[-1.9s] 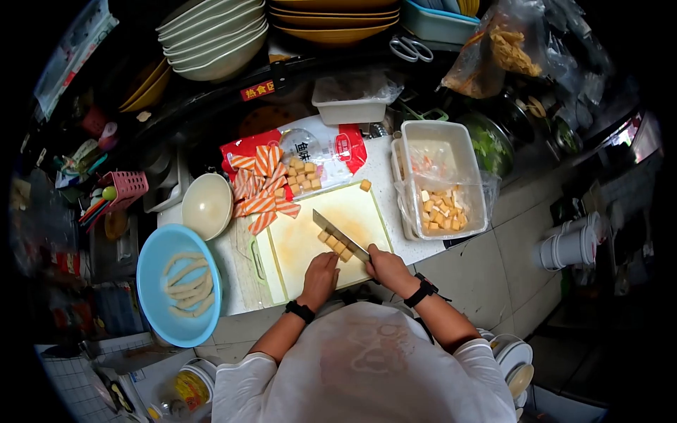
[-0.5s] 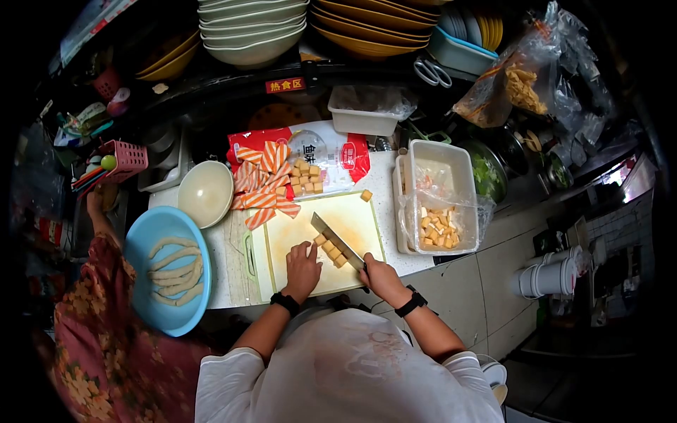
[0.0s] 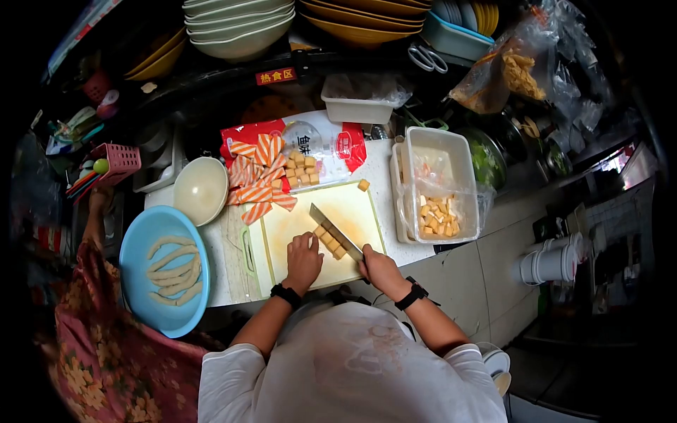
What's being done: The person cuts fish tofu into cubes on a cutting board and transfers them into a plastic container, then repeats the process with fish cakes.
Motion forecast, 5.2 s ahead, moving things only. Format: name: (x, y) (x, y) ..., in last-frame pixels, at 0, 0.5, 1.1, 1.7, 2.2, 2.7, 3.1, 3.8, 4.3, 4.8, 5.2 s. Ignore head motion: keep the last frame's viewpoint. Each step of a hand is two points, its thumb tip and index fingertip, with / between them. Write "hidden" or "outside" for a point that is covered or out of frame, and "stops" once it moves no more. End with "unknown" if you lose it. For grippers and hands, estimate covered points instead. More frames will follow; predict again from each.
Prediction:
left hand: (321, 257)/(316, 238) (327, 258)/(330, 247) (332, 272)/(339, 264) (331, 268)/(330, 258) (341, 262)/(336, 252) (338, 263)/(332, 254) (344, 258)/(337, 250) (342, 259)/(337, 253) (342, 260)/(336, 252) (339, 261)/(311, 226) (341, 260)/(313, 226)

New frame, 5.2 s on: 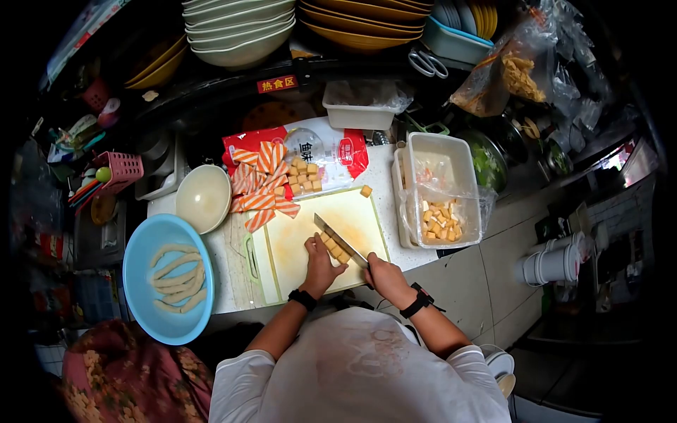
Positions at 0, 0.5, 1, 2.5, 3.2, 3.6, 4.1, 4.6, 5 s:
left hand: (345, 266)/(317, 233) (345, 266)/(316, 232) (312, 231)/(291, 206) (346, 209)/(348, 201) (337, 271)/(340, 251) (333, 278)/(338, 258) (314, 218)/(315, 210) (349, 209)/(353, 200) (346, 212)/(351, 202)

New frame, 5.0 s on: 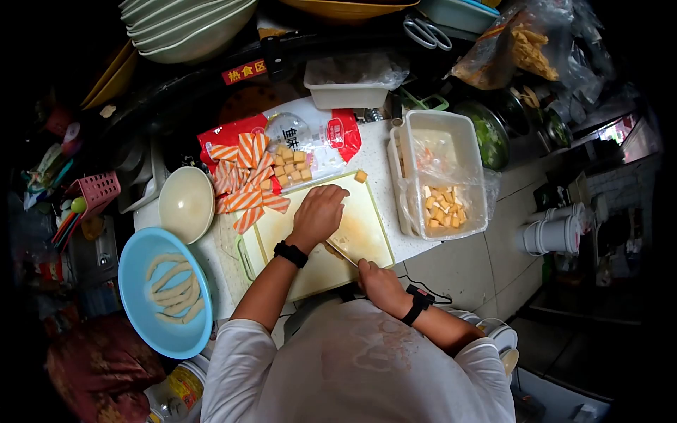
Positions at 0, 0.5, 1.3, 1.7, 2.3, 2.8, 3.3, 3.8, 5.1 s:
steel cleaver with black handle: (338, 250) (336, 246) (380, 218) (473, 207) (476, 215) (479, 239) (469, 245) (460, 249) (542, 268)
bunch of golden fish tofu cubes: (332, 251) (332, 251) (364, 222) (463, 209) (477, 215) (478, 225) (474, 222) (457, 216) hidden
left hand: (341, 206)/(345, 195) (337, 205)/(341, 194) (302, 207)/(300, 196) (439, 229)/(453, 218) (465, 272)/(480, 266) (470, 220)/(462, 214) (473, 210)/(470, 197) (439, 204)/(432, 176) (337, 170)/(330, 147)
right hand: (364, 276)/(366, 273) (361, 270)/(362, 267) (408, 253)/(416, 244) (496, 241)/(504, 236) (502, 242)/(508, 240) (505, 249)/(507, 251) (498, 255)/(499, 257) (495, 260)/(496, 262) (523, 298)/(529, 297)

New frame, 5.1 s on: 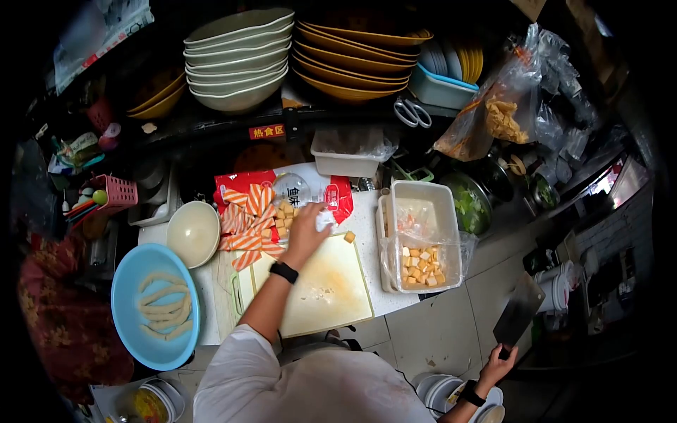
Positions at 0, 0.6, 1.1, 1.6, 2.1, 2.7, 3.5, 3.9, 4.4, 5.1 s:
steel cleaver with black handle: (517, 315) (507, 314) (501, 318) (441, 310) (334, 285) (322, 285) (320, 287) (316, 293) stops
bunch of golden fish tofu cubes: (286, 213) (284, 208) (283, 205) (304, 259) (301, 281) (296, 277) (298, 287) (301, 293) stops
left hand: (329, 225)/(326, 206) (298, 229)/(300, 219) (302, 231)/(306, 215) (310, 274)/(311, 248) (301, 289)/(294, 269) (286, 277)/(283, 261) (286, 300)/(278, 290) (294, 298)/(293, 289) (290, 297)/(289, 288) (282, 259)/(283, 252)
right hand: (499, 345)/(505, 343) (491, 343)/(494, 343) (486, 345)/(489, 345) (441, 342)/(446, 344) (353, 307)/(360, 303) (341, 308)/(349, 302) (344, 311)/(346, 304) stops

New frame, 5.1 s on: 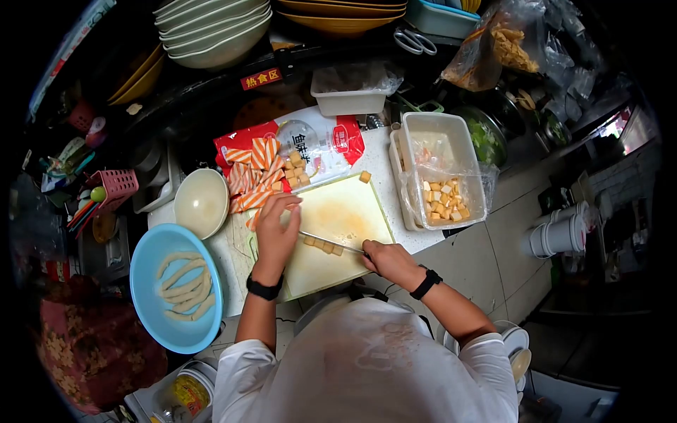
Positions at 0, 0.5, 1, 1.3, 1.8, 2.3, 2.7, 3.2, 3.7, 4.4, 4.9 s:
left hand: (297, 208)/(297, 201) (329, 205)/(331, 200) (324, 208)/(327, 202) (321, 199)/(320, 192) (332, 273)/(331, 250) (328, 269)/(323, 248) (296, 222)/(294, 205) (320, 204)/(324, 191) (317, 207)/(322, 198) (311, 209)/(317, 205) (280, 208)/(280, 196)

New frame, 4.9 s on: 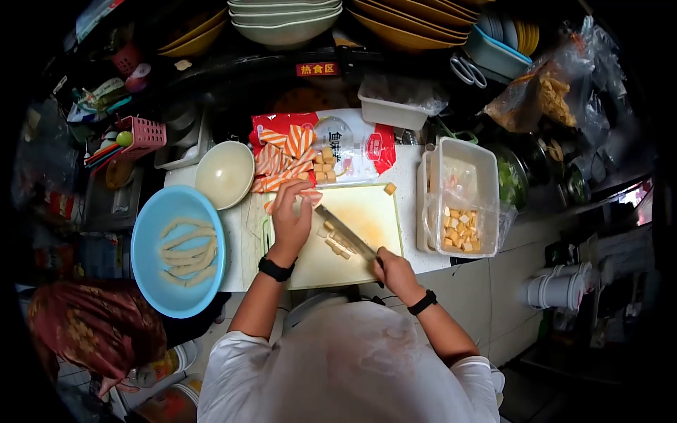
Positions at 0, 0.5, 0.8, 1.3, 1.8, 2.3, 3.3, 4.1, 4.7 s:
steel cleaver with black handle: (351, 236) (387, 228) (429, 233) (489, 243) (478, 264) (391, 245) (347, 235) (487, 259) (500, 244)
bunch of golden fish tofu cubes: (337, 240) (337, 240) (337, 240) (337, 240) (337, 240) (337, 240) (338, 238) (488, 253) (491, 230)
left hand: (307, 198)/(310, 187) (307, 230)/(308, 222) (389, 241)/(393, 232) (446, 249)/(456, 237) (463, 251)/(470, 236) (329, 256)/(310, 226) (350, 254)/(325, 219) (475, 268)/(486, 229) (480, 257)/(501, 251)
right hand: (376, 261)/(382, 261) (411, 259)/(418, 259) (446, 268)/(455, 269) (494, 285)/(501, 286) (503, 287)/(506, 288) (409, 274)/(420, 267) (359, 259)/(360, 260) (474, 292)/(475, 290) (484, 273)/(489, 271)

